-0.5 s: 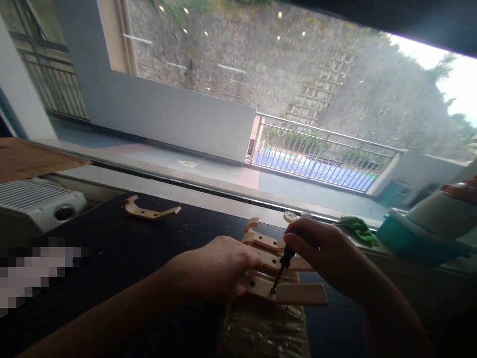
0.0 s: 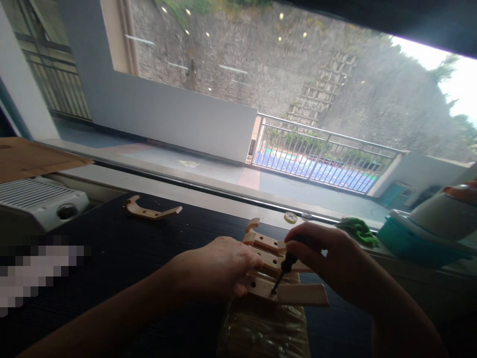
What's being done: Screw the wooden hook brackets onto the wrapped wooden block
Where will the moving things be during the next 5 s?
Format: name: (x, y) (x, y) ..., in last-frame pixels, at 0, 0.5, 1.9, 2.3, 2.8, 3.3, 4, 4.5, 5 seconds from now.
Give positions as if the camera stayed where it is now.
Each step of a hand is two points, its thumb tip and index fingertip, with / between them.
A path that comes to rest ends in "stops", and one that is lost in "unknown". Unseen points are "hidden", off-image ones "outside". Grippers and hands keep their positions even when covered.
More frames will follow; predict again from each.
black-handled screwdriver: (288, 263) (287, 265) (289, 262) (289, 262) (291, 260) (319, 282) (282, 261) (281, 258) (281, 269)
wooden hook bracket: (283, 293) (283, 293) (283, 294) (283, 294) (283, 293) (282, 292) (284, 300) (282, 308) (269, 300)
small metal screw: (274, 291) (273, 292) (273, 292) (273, 292) (274, 292) (267, 267) stops
left hand: (244, 288)/(255, 288) (245, 289)/(261, 286) (245, 289)/(254, 287) (246, 289)/(256, 288) (247, 292)/(261, 286) (251, 297)/(266, 287) (265, 290)/(268, 290) (263, 297)/(260, 297) unknown
right hand: (286, 244)/(285, 250) (285, 255)/(279, 257) (289, 241)/(287, 244) (289, 242)/(288, 247) (288, 241)/(292, 249) (322, 286)/(317, 301) (277, 248)/(282, 259) (275, 243)/(283, 264) (279, 251)/(285, 272)

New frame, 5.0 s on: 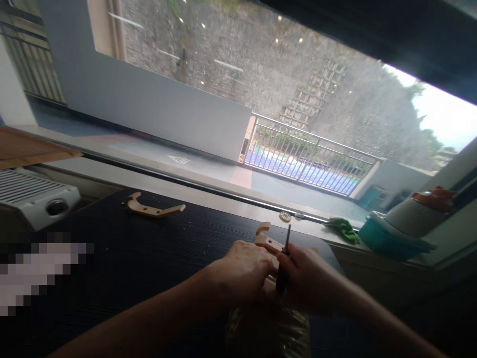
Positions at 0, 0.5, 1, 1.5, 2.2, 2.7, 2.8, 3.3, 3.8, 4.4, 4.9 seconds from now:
black-handled screwdriver: (284, 263) (297, 203) (292, 220) (292, 231) (283, 239) stops
wooden hook bracket: (274, 289) (277, 264) (277, 260) stops
right hand: (282, 246)/(288, 265) (294, 209)/(285, 205) (297, 221)/(296, 220) (294, 216)/(295, 226) (283, 227)/(287, 234) (278, 226)/(277, 226) (278, 227)/(275, 224) (279, 233)/(277, 231) (280, 229)/(276, 227) (286, 225)/(278, 226) (283, 226)/(281, 230)

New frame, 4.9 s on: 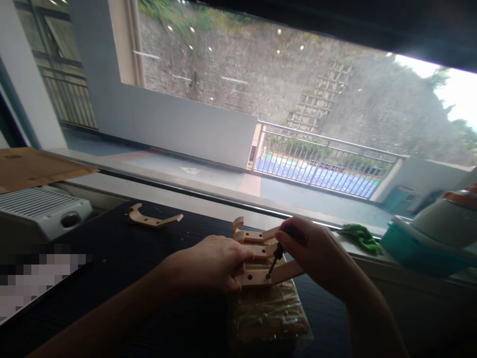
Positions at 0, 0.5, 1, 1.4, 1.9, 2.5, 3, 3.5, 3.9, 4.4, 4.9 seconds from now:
right hand: (279, 236)/(278, 240) (279, 233)/(279, 239) (277, 229)/(279, 238) (274, 239)/(271, 239) (275, 236)/(271, 234) (274, 238)/(270, 234) (277, 235)/(275, 238) (276, 231)/(278, 238) (274, 239)/(269, 238) (277, 239)/(271, 235) (278, 232)/(275, 235)

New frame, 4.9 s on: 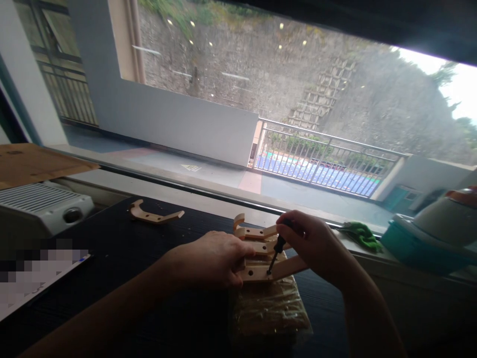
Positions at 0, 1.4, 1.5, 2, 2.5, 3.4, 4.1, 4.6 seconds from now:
left hand: (240, 281)/(269, 265) (240, 283)/(265, 266) (241, 284)/(267, 265) (240, 283)/(265, 267) (238, 283)/(254, 269) (240, 285)/(270, 263) (242, 285)/(268, 258) (247, 287)/(264, 260)

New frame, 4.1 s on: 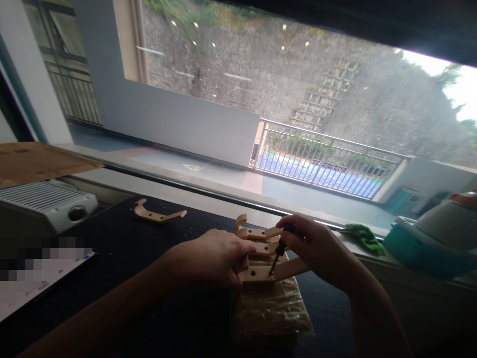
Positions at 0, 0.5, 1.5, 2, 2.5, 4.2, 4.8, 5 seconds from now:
right hand: (280, 235)/(275, 233) (281, 229)/(283, 235) (279, 230)/(278, 235) (277, 235)/(274, 236) (278, 235)/(276, 234) (283, 226)/(287, 236) stops

